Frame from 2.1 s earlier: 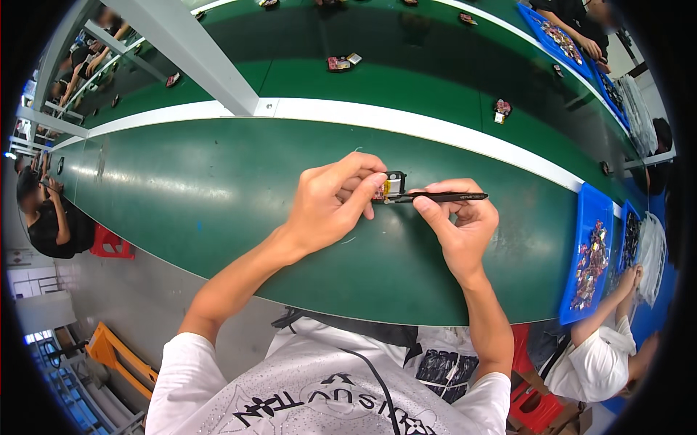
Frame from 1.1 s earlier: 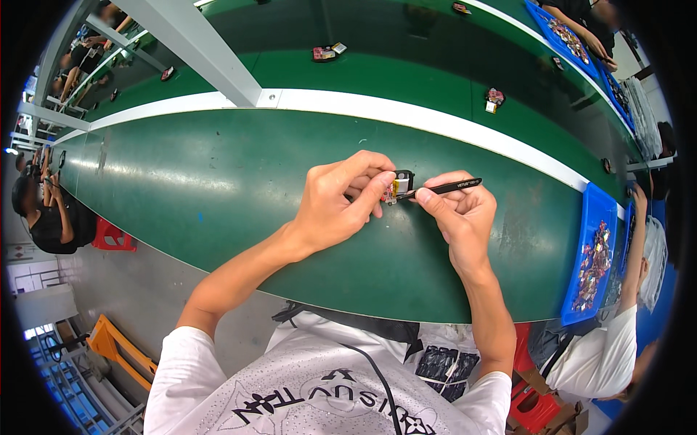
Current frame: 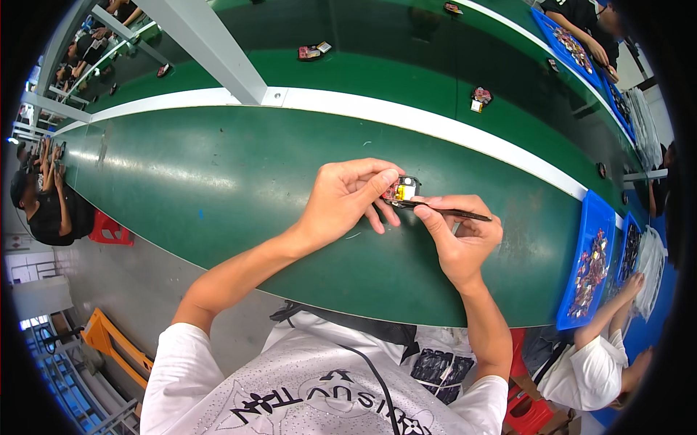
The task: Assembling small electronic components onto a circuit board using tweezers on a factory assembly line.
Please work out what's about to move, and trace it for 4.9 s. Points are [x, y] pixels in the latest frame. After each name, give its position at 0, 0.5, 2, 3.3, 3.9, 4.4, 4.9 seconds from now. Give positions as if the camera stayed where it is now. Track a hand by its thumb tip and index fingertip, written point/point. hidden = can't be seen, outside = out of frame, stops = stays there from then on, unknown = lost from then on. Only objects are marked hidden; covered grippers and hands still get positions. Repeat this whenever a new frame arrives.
black tweezers: [442, 210] [446, 212] [449, 214] [443, 224] [456, 191] [450, 194] [437, 183]
small black housing with circuit board and battery: [404, 190] [407, 189] [408, 191] [408, 201] [323, 49] [300, 53] [300, 53]
small black housing with circuit board and battery: [480, 98] [480, 98] [480, 98] [480, 98] [480, 98] [414, 73] [391, 143]
left hand: [392, 171]/[403, 175] [394, 174]/[405, 172] [402, 188]/[408, 174] [402, 191]/[403, 183] [314, 38]/[299, 38] [404, 68]/[396, 57] [382, 105]/[384, 103]
right hand: [421, 205]/[431, 201] [424, 206]/[434, 204] [425, 211]/[436, 206] [415, 219]/[424, 219] [433, 186]/[448, 179] [427, 189]/[440, 181] [434, 187]/[446, 179]

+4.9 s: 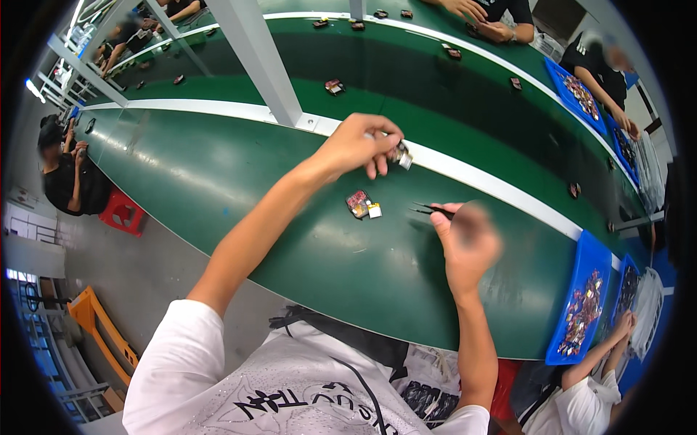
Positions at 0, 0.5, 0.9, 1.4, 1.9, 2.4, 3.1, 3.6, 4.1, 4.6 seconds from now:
black tweezers: [438, 211] [445, 222] [438, 222] [442, 222] [449, 220] [450, 229] [444, 240] [444, 237] [440, 242] [438, 237]
small black housing with circuit board and battery: [397, 153] [395, 200] [395, 201] [398, 206] [410, 204] [407, 206] stops
left hand: [398, 140]/[400, 139] [395, 196]/[398, 191] [396, 201]/[399, 193] [401, 203]/[406, 195] [402, 199]/[414, 197] [401, 196]/[413, 198] [399, 195]/[413, 194] [398, 195]/[410, 191] stops
right hand: [435, 214]/[446, 208] [427, 222]/[437, 216] [425, 220]/[434, 216] [425, 223]/[433, 217] [439, 220]/[445, 216] [428, 226]/[438, 223] [420, 230]/[429, 230] [421, 228]/[432, 226] [416, 232]/[424, 231] [414, 231]/[426, 226]

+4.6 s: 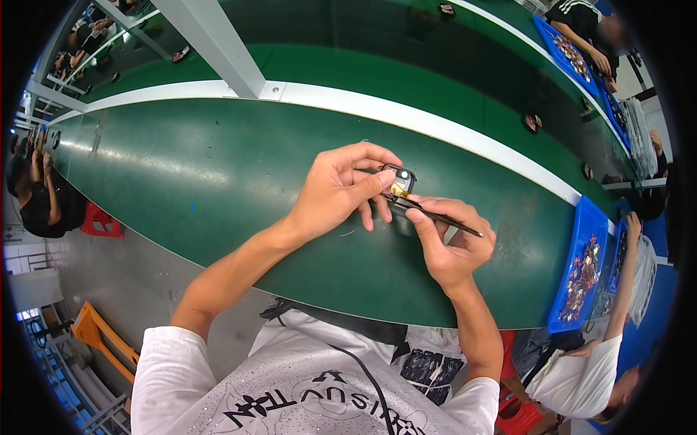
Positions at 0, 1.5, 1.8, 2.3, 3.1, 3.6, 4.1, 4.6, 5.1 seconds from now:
black tweezers: [439, 216] [441, 196] [433, 200] [430, 202] [446, 195] stops
small black housing with circuit board and battery: [397, 185] [356, 57] [339, 13] [311, 50] stops
small black housing with circuit board and battery: [531, 123] [531, 123] [531, 123] [516, 110] [415, 181] stops
left hand: [391, 172]/[399, 166] [356, 52]/[355, 52] [353, 25]/[347, 18] [499, 98]/[483, 87] [403, 155]/[400, 154] [399, 173]/[401, 167] [401, 175]/[404, 169] [403, 176]/[405, 168] [399, 171]/[409, 171]
right hand: [411, 209]/[425, 204] [421, 189]/[435, 186] [411, 195]/[425, 191] [412, 197]/[423, 194] [426, 195]/[435, 189] [430, 193]/[441, 188] stops

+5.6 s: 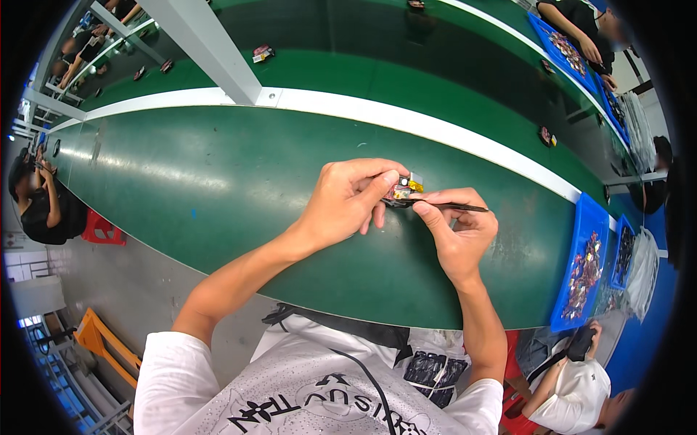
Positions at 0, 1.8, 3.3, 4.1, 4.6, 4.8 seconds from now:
black tweezers: [442, 204] [423, 194] [448, 211] [446, 212] [442, 217] [440, 218]
small black housing with circuit board and battery: [402, 190] [448, 199] [405, 182] [393, 183] stops
left hand: [391, 174]/[404, 176] [377, 164]/[384, 159] [394, 183]/[409, 171] [391, 175]/[406, 170] [394, 178]/[408, 171] [395, 180]/[409, 173]
right hand: [417, 201]/[426, 198] [405, 195]/[414, 192] [421, 207]/[435, 203] [419, 209]/[436, 203] [414, 212]/[427, 207] [414, 213]/[425, 209]

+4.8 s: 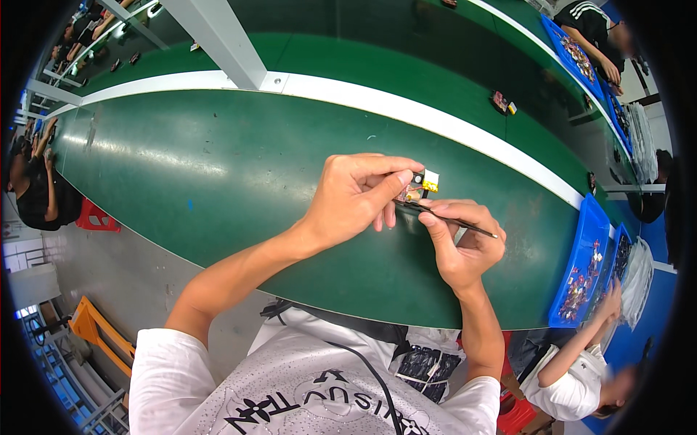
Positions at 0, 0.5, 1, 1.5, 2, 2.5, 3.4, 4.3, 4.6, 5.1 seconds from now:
small black housing with circuit board and battery: [415, 189] [416, 186] [408, 191] [416, 187] [415, 190] [415, 192] hidden [444, 188] [456, 196] [455, 192]
left hand: [407, 177]/[420, 170] [411, 189]/[419, 167] [399, 182]/[404, 175] [407, 188]/[416, 168] [409, 181]/[417, 171] [409, 186]/[415, 175] [438, 158]/[435, 151] [424, 182]/[430, 168] [420, 184]/[428, 171] [418, 180]/[424, 170]
right hand: [424, 212]/[437, 210] [423, 208]/[435, 206] [415, 213]/[429, 209] [425, 208]/[436, 205] [423, 213]/[435, 212] [419, 215]/[428, 217] [419, 187]/[424, 183] [432, 205]/[442, 206] [431, 209]/[438, 211] [428, 207]/[436, 210]

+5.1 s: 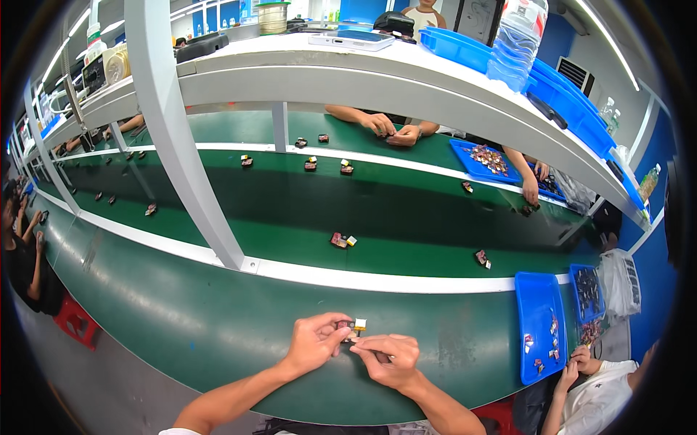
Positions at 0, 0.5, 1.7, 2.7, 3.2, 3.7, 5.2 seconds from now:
black tweezers: [372, 350] [371, 347] [379, 329] [401, 320] [388, 327] stops
small black housing with circuit board and battery: [351, 331] [350, 333] [280, 205] [262, 244] stops
small black housing with circuit board and battery: [341, 240] [341, 240] [341, 240] [341, 322] [345, 327] stops
left hand: [347, 328]/[351, 320] [344, 329]/[349, 321] [292, 209]/[282, 205] [340, 306]/[343, 303] [349, 318]/[351, 313] [352, 324]/[355, 316] [352, 325]/[356, 314]
right hand: [356, 346]/[361, 347] [353, 345]/[359, 345] [363, 330]/[371, 325] [386, 323]/[394, 317] [375, 328]/[381, 324] stops

